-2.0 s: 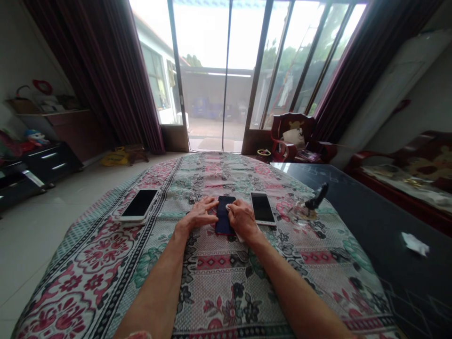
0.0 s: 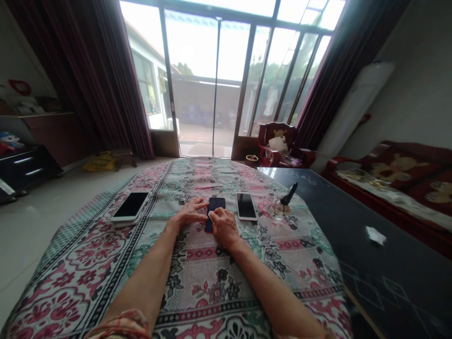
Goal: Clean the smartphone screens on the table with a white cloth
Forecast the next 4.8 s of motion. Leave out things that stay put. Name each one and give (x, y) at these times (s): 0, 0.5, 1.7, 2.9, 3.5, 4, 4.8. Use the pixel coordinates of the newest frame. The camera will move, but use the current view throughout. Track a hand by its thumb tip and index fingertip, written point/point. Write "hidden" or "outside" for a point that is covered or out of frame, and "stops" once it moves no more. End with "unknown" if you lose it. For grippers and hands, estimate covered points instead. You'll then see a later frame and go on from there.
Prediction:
small white cloth: (210, 215) (210, 222) (211, 199) (209, 223) (209, 234) (222, 218) (216, 217)
right hand: (213, 220)/(209, 217) (213, 226)/(208, 222) (213, 200)/(210, 200) (213, 231)/(207, 225) (213, 239)/(209, 238) (226, 221)/(221, 219) (219, 221)/(213, 218)

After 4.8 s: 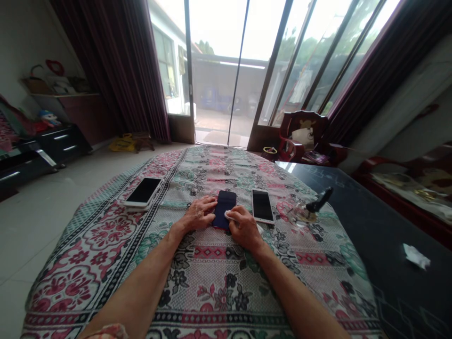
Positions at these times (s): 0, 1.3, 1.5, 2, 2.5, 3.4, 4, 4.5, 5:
dark blue smartphone: (225, 209) (226, 211) (226, 211) (229, 209) (222, 212) (217, 210) stops
small white cloth: (228, 215) (235, 214) (234, 215) (236, 213) (243, 201) (229, 200) (229, 205) (228, 209) (224, 202)
left hand: (213, 215)/(219, 204) (212, 216)/(219, 206) (213, 216)/(220, 206) (221, 229)/(220, 201) (209, 225)/(213, 202) (210, 218)/(214, 201) (210, 218)/(209, 198) (210, 217)/(205, 200) (210, 216)/(205, 200)
right hand: (232, 219)/(225, 215) (238, 215)/(233, 215) (237, 217)/(232, 216) (238, 212)/(234, 212) (244, 204)/(239, 201) (231, 201)/(226, 200) (231, 207)/(226, 206) (230, 212)/(224, 210) (227, 204)/(222, 205)

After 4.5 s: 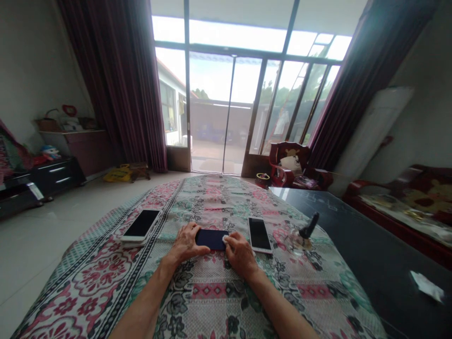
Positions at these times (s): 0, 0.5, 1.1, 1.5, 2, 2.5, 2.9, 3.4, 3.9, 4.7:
dark blue smartphone: (213, 239) (212, 239) (211, 239) (208, 238) stops
small white cloth: (225, 239) (221, 232) (220, 243) (215, 230) (216, 230) (212, 244) (210, 232) (210, 232) (208, 244) (208, 241)
left hand: (207, 250)/(202, 230) (208, 248)/(202, 231) (209, 249)/(202, 230) (206, 248)/(201, 231) (196, 246)/(196, 229) (197, 246)/(196, 228) (197, 245)/(196, 229) (198, 244)/(196, 229) (198, 245)/(196, 228) (191, 246)/(193, 228)
right hand: (228, 243)/(222, 241) (224, 234)/(220, 235) (223, 247)/(218, 246) (217, 231)/(213, 232) (218, 231)/(213, 231) (216, 248)/(209, 245) (212, 234)/(208, 234) (211, 234)/(207, 234) (212, 249)/(206, 245) (211, 246)/(205, 242)

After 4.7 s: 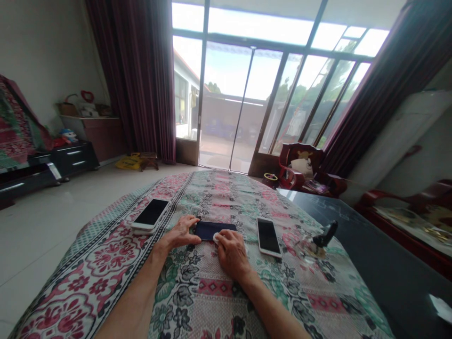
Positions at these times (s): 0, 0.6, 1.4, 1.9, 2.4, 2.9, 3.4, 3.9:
small white cloth: (216, 237) (215, 223) (211, 237) (208, 226) (208, 238) (207, 227) (206, 229) (208, 233)
right hand: (219, 242)/(213, 238) (216, 227)/(212, 226) (214, 240)/(207, 238) (210, 229)/(206, 228) (210, 243)/(205, 241) (209, 228)/(205, 229) (207, 231)/(204, 231) (209, 235)/(205, 235)

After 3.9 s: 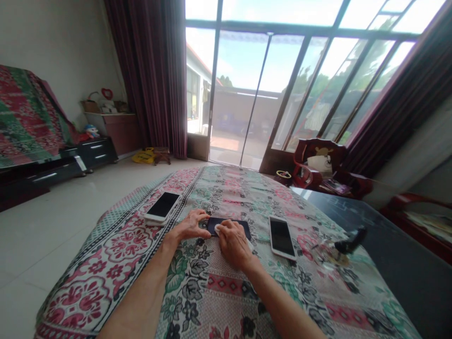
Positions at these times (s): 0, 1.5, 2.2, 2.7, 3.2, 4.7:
small white cloth: (218, 229) (210, 218) (209, 223) (216, 231) (218, 230) (234, 222)
right hand: (219, 232)/(215, 230) (210, 222)/(207, 222) (210, 226)/(207, 227) (219, 234)/(212, 232) (221, 236)/(215, 231) (236, 224)/(231, 221)

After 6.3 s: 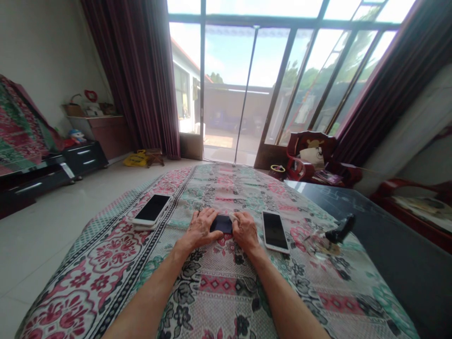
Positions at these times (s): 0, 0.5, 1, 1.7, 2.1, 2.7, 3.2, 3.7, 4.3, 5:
left hand: (220, 233)/(220, 213) (226, 233)/(229, 216) (229, 232)/(229, 216) (228, 230)/(228, 214) (228, 231)/(228, 213) (228, 231)/(228, 214) (228, 231)/(228, 217) (229, 231)/(228, 215) (229, 231)/(228, 215) (213, 234)/(215, 219)
right hand: (238, 219)/(233, 214) (242, 219)/(236, 214) (242, 219)/(235, 214) (241, 221)/(235, 220) (238, 222)/(233, 224) (238, 224)/(232, 224) (238, 218)/(232, 217) (238, 221)/(235, 224) stops

